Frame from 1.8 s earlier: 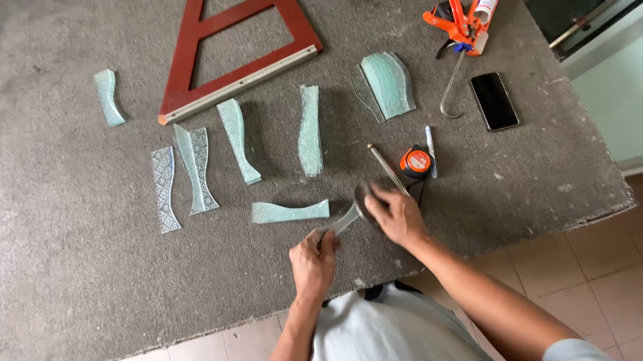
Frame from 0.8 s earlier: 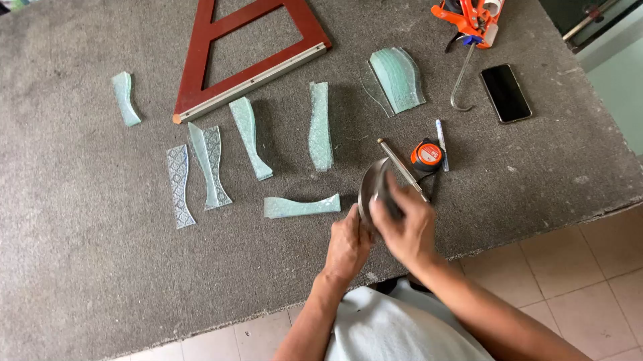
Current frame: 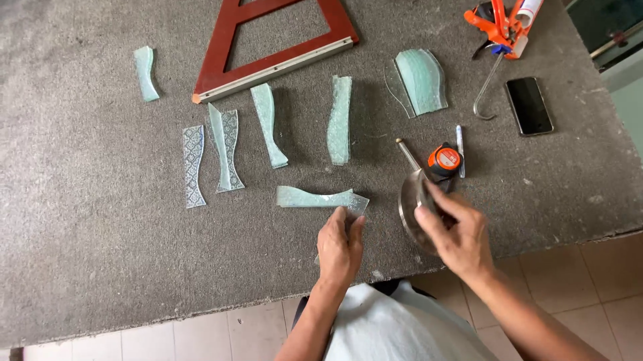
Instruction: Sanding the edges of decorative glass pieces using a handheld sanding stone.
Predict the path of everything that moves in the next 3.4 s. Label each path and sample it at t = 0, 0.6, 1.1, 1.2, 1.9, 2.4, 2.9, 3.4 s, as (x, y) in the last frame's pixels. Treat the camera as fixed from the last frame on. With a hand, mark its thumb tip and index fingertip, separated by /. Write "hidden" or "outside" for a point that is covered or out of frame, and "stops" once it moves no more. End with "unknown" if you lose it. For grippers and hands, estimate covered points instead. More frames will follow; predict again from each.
dark half-round sanding stone: (418, 211) (379, 218) (383, 236) (364, 259) (366, 203) (370, 253) (381, 194) (403, 251)
wavy patterned glass strip: (350, 211) (335, 235) (287, 220) (289, 219) (294, 229) (295, 214) (292, 219) (325, 211)
left hand: (362, 219)/(358, 226) (362, 227)/(354, 232) (277, 202)/(270, 197) (276, 201)/(268, 197) (276, 210)/(281, 202) (272, 202)/(276, 204) (280, 203)/(285, 194) (341, 218)/(345, 211)
right hand: (412, 212)/(418, 187) (375, 219)/(383, 191) (377, 256)/(380, 215) (361, 286)/(359, 237) (358, 219)/(369, 183) (365, 280)/(369, 235) (371, 211)/(374, 182) (398, 261)/(408, 235)

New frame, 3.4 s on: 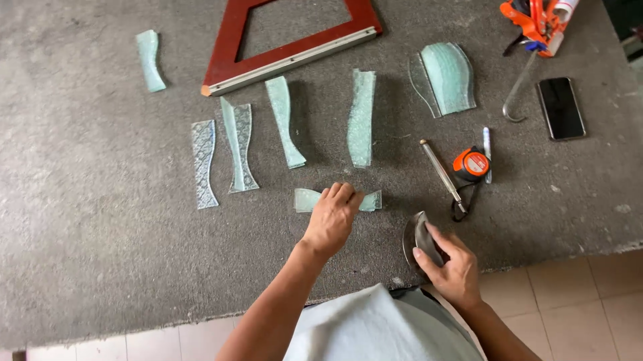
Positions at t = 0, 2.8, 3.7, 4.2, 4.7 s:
dark half-round sanding stone: (420, 244) hidden (461, 209) (434, 224) (445, 217)
wavy patterned glass strip: (339, 200) (345, 185) stops
wavy patterned glass strip: (150, 61) (48, 18) (554, 185) (574, 191) (593, 186)
left hand: (355, 207)/(359, 199) (156, 120)/(161, 123) (403, 222)/(407, 220) (409, 230)/(412, 236) (411, 225)/(411, 234)

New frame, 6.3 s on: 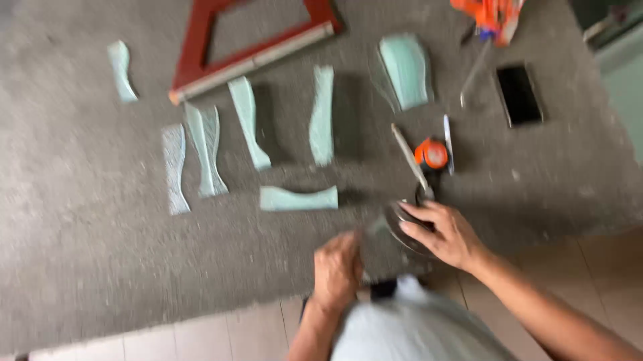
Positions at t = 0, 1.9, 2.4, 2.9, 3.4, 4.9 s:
dark half-round sanding stone: (407, 227) hidden (404, 242) (395, 232) (399, 226) (443, 201)
wavy patterned glass strip: (370, 231) hidden (386, 184) (386, 195) (379, 199) (369, 213)
right hand: (407, 228)/(403, 207) (418, 137)/(457, 60) (420, 267)/(399, 223) (407, 244)/(391, 207) (402, 236)/(395, 203) (453, 200)/(449, 181)

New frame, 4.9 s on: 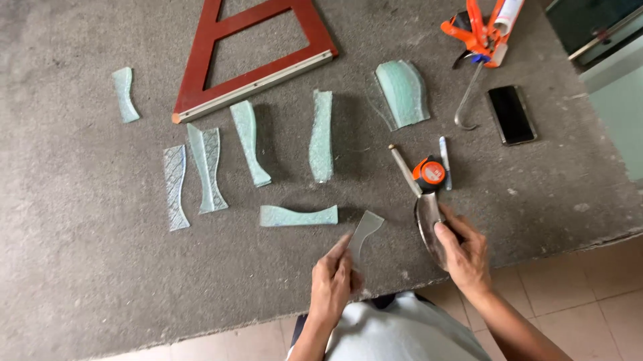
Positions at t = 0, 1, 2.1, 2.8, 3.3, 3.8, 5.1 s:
dark half-round sanding stone: (431, 229) (371, 246) (383, 239) (443, 219) (381, 181) (401, 169) (405, 164)
wavy patterned glass strip: (358, 241) (364, 225) (357, 236) (377, 220) (363, 210) (356, 207) (333, 226)
left hand: (351, 253)/(350, 234) (355, 249)/(356, 251) (360, 244)/(362, 253) (376, 210)/(376, 210) (369, 212)/(368, 215) (357, 214)/(363, 217) (329, 201)/(326, 197)
right hand: (440, 228)/(437, 208) (373, 251)/(357, 227) (393, 245)/(376, 214) (446, 207)/(436, 186) (374, 192)/(388, 162) (397, 165)/(409, 145) (395, 167)/(410, 140)

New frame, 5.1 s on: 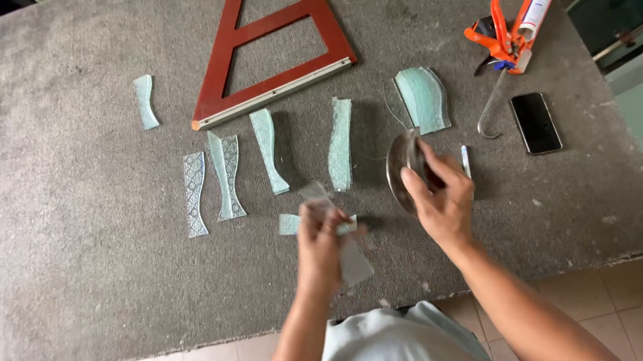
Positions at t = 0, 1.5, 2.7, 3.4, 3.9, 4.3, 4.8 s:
dark half-round sanding stone: (407, 170) (370, 220) (395, 207) (376, 216) stops
wavy patterned glass strip: (337, 233) (300, 194) (289, 208) (322, 250) (320, 233) stops
left hand: (333, 208)/(329, 204) (279, 182)/(285, 184) (286, 204)/(293, 193) (336, 259)/(339, 236) (299, 245)/(299, 222) (301, 248)/(301, 221) (297, 249)/(290, 209)
right hand: (397, 174)/(411, 147) (375, 247)/(384, 200) (386, 219)/(410, 195) (360, 238)/(355, 239) (357, 232)/(359, 229) (347, 241)/(350, 213) (340, 239)/(347, 207)

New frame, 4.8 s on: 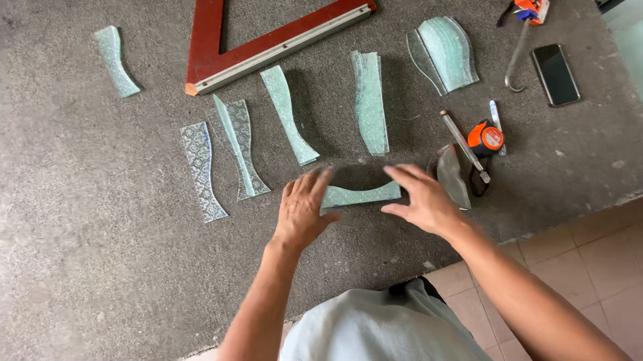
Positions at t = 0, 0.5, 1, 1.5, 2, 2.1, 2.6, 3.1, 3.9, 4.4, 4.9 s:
dark half-round sanding stone: (450, 176) (450, 176) (450, 176) (449, 147) (448, 121) (441, 115) (552, 132) (614, 198) (599, 162) (624, 174) (642, 196)
wavy patterned glass strip: (360, 196) (352, 195) (385, 181) stops
wavy patterned glass strip: (116, 62) (116, 62) (116, 62) (158, 69) (141, 72) (142, 80) (449, 145) (556, 171) (536, 173) (564, 174) (568, 177)
left hand: (337, 216)/(328, 171) (291, 191)/(306, 190) (238, 159)/(239, 156) (194, 102)/(177, 110) (155, 108)/(149, 109) (150, 121)/(145, 127) (400, 194)/(396, 199) (455, 208)/(454, 211) (443, 210)/(442, 214) (459, 218)/(457, 216) (458, 213)/(454, 203)
right hand: (387, 202)/(391, 168) (401, 175)/(398, 184) (460, 208)/(481, 181) unknown

